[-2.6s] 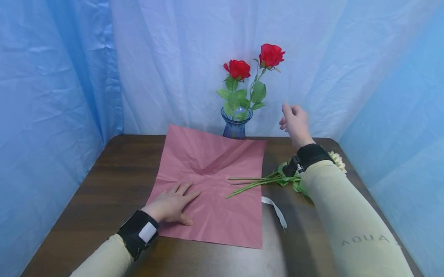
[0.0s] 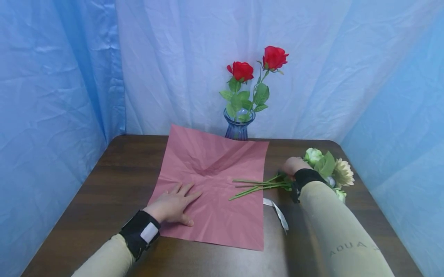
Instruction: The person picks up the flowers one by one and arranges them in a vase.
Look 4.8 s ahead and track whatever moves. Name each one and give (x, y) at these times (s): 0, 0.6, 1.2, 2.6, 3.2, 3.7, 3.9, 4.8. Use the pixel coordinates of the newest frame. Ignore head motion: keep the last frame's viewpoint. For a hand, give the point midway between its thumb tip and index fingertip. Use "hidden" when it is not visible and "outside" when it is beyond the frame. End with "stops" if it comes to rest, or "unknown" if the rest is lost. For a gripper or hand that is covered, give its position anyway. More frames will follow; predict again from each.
pale green rose: (291, 170) (292, 170) (290, 163) (296, 144) (307, 137) (312, 133) (313, 131) (320, 122)
right hand: (284, 170) (280, 174) (281, 168) (287, 145) (297, 138) (300, 133) (301, 131) (307, 122)

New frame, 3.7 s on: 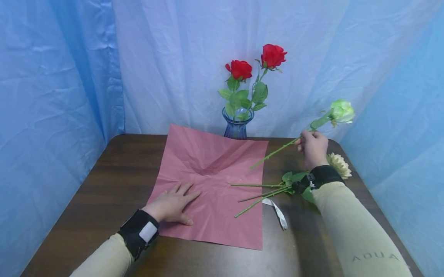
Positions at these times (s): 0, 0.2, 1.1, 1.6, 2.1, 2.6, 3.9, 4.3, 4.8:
pale green rose: (311, 132) (312, 130) (319, 120) (324, 115) (330, 112) (334, 107) (323, 85) (320, 77) (304, 83)
right hand: (299, 132) (300, 130) (306, 120) (310, 114) (315, 111) (319, 105) (296, 91) (291, 88) (277, 93)

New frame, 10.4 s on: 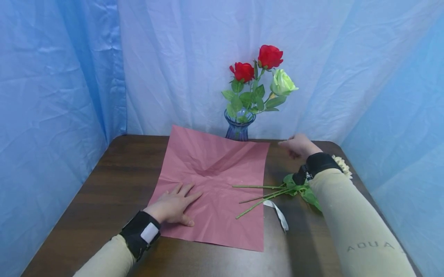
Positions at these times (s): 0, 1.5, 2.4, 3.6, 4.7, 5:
cream sunflower: (317, 177) (317, 177) (312, 172) (299, 163) stops
right hand: (280, 148) (283, 186) (277, 171) (271, 165) (275, 170) (278, 164)

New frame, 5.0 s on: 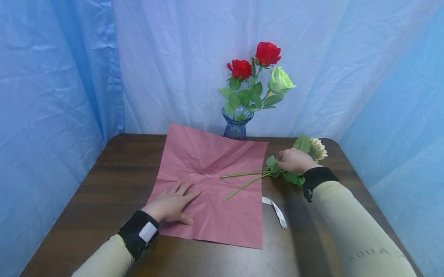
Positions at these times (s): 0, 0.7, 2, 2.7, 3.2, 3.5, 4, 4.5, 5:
cream sunflower: (295, 158) (293, 157) (305, 149) (311, 142) (314, 135) (318, 132) (325, 126) (329, 111) (331, 93)
right hand: (276, 162) (288, 159) (285, 150) (289, 142) (295, 135) (296, 130) (297, 124) (297, 113) (296, 101)

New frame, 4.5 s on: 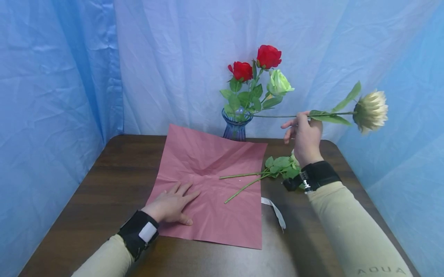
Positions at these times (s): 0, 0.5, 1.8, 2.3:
cream sunflower: (327, 115) (330, 97) (297, 89) hidden
right hand: (297, 116) (296, 104) (265, 103) unknown

